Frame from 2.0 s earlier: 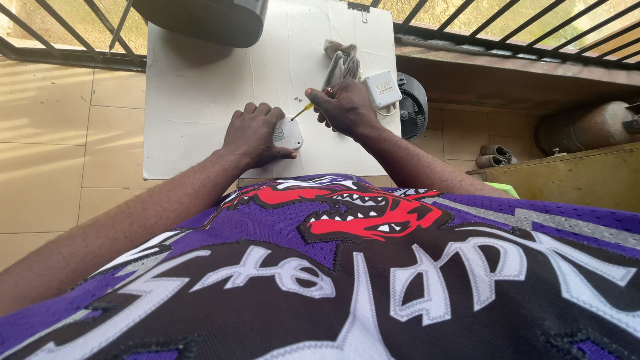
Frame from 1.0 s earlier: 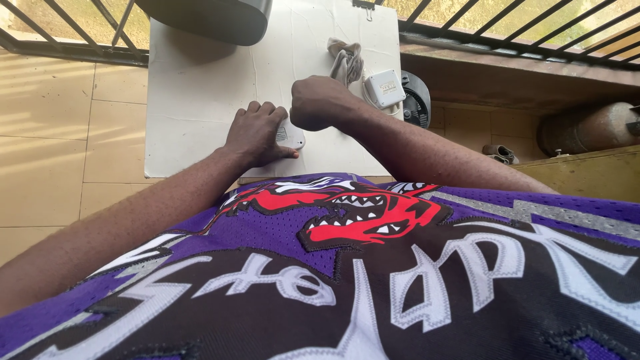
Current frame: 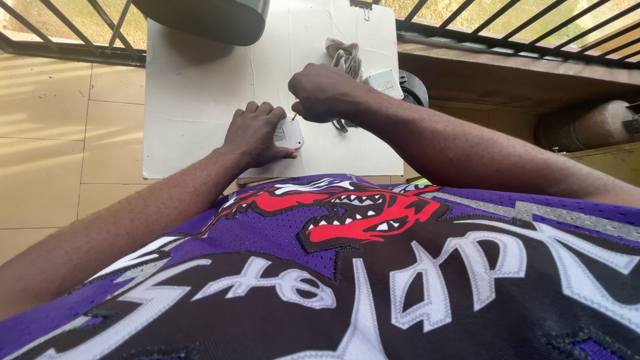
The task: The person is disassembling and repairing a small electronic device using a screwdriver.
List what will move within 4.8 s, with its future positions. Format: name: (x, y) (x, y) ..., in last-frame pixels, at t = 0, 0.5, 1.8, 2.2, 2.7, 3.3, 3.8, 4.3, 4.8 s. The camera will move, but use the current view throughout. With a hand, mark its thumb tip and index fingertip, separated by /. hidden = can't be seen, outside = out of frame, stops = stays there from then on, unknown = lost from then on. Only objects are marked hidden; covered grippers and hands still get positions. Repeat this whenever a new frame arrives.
right hand: (294, 108)/(309, 105) (285, 88)/(309, 97) (294, 86)/(315, 99) (294, 104)/(305, 89) (293, 102)/(308, 88) (299, 88)/(321, 100) (301, 91)/(318, 101) (301, 94)/(312, 91) (304, 99)/(303, 79)

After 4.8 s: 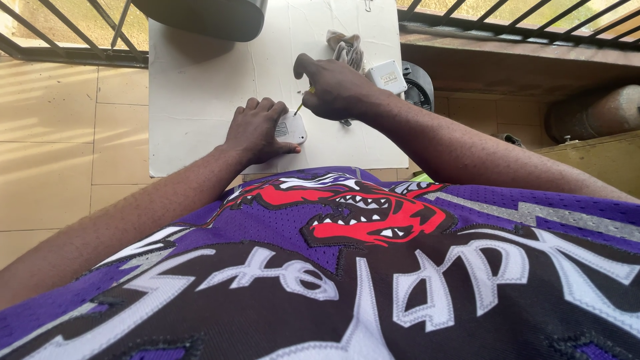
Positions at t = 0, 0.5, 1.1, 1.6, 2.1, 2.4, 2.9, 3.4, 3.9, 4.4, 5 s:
yellow screwdriver: (305, 99) (318, 75) (297, 116) (315, 86) (329, 86) (314, 95) (307, 97) (294, 107) (296, 100) (289, 109) (290, 108)
left hand: (299, 156)/(285, 112) (299, 156)/(283, 112) (299, 154)/(281, 110) (293, 155)/(281, 111) (300, 141)/(262, 103) (290, 125)/(264, 113) (288, 125)/(261, 116) (289, 129)/(262, 121) stops
right hand: (304, 96)/(302, 75) (305, 65)/(323, 75) (298, 117)/(299, 115) (305, 97)/(316, 101) (326, 64)/(318, 83) (313, 85)/(315, 90) (299, 93)/(315, 102) (289, 99)/(309, 100) (292, 108)/(302, 98) (287, 100)/(304, 100) (281, 90)/(309, 99)

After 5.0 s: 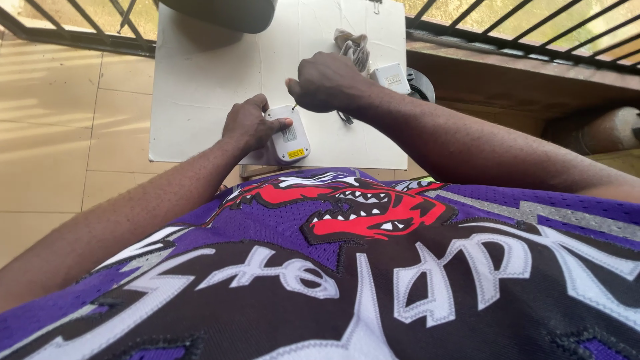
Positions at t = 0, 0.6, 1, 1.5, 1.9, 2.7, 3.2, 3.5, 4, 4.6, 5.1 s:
right hand: (289, 85)/(316, 96) (320, 88)/(313, 92) (301, 90)/(318, 97) (299, 97)/(321, 88) (295, 95)/(308, 95) (297, 99)/(313, 98) (306, 86)/(331, 98) (307, 89)/(320, 95) (309, 82)/(330, 95) (297, 102)/(309, 98) (297, 93)/(309, 96)

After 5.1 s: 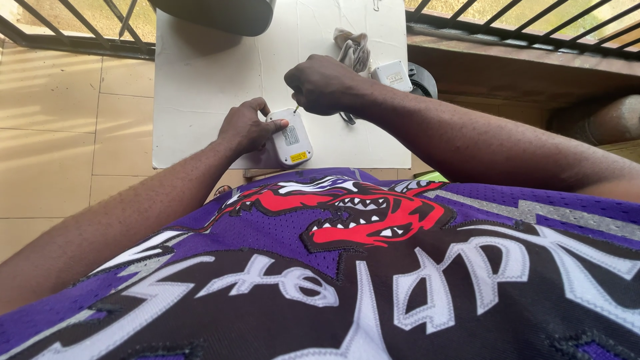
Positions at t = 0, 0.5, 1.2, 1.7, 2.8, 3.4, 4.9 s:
small white electronic device with yellow sticker: (290, 137) (288, 136) (291, 136) (286, 125) (282, 118) stops
yellow screwdriver: (298, 106) (298, 108) (304, 105) (298, 93) (288, 86) (287, 83) (287, 89)
left hand: (287, 125)/(267, 122) (286, 124)/(266, 120) (287, 125)/(267, 122) (281, 112)/(266, 113) (275, 106)/(258, 107) stops
right hand: (294, 95)/(306, 97) (306, 102)/(318, 103) (308, 95)/(325, 96) (301, 84)/(309, 87) (290, 74)/(305, 80) (286, 72)/(300, 71) (290, 76)/(291, 61)

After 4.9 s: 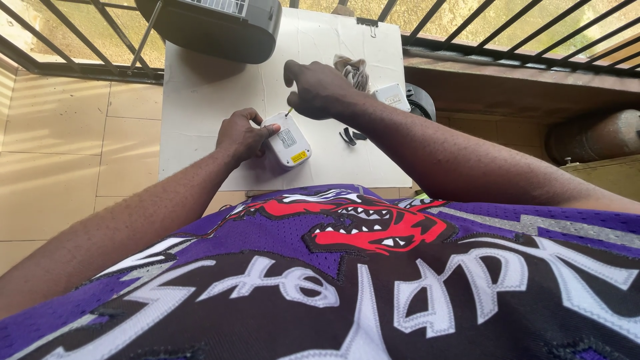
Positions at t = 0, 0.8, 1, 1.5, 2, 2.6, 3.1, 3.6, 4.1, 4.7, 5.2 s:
yellow screwdriver: (291, 109) (291, 108) (292, 108) (290, 106) (292, 108) (291, 110) (294, 108) (294, 111) (298, 109) (308, 89) hidden
right hand: (294, 97)/(294, 83) (294, 99)/(297, 87) (293, 100)/(294, 85) (291, 96)/(291, 84) (294, 100)/(298, 97) (289, 99)/(300, 101) (286, 89)/(305, 100) (288, 98)/(305, 95) (290, 95)/(311, 101) (303, 71)/(308, 74) (286, 115)/(291, 112)

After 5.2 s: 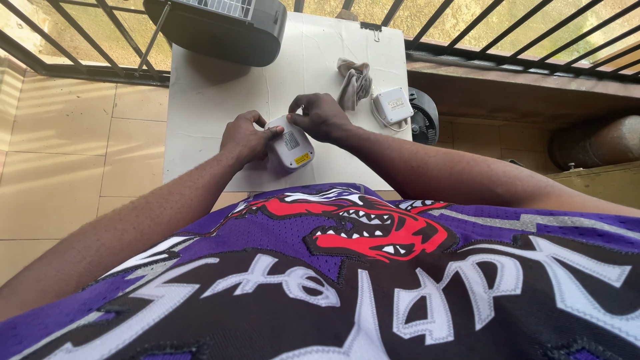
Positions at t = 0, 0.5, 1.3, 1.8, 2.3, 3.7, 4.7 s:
yellow screwdriver: hidden hidden (341, 124) (352, 122) (341, 98) (319, 114) (330, 103)
tiny metal screw: (289, 118) (298, 116) (314, 113) stops
left hand: (283, 130)/(266, 131) (283, 131)/(266, 132) (281, 134)/(264, 135) (279, 132)/(261, 135) (293, 156)/(277, 110) (268, 168)/(256, 109) (265, 169)/(244, 112)
right hand: (289, 117)/(294, 114) (286, 122)/(297, 119) (319, 112)/(324, 116) (332, 96)/(330, 102) (349, 55)/(339, 91) (317, 96)/(323, 110) (333, 110)/(333, 109)

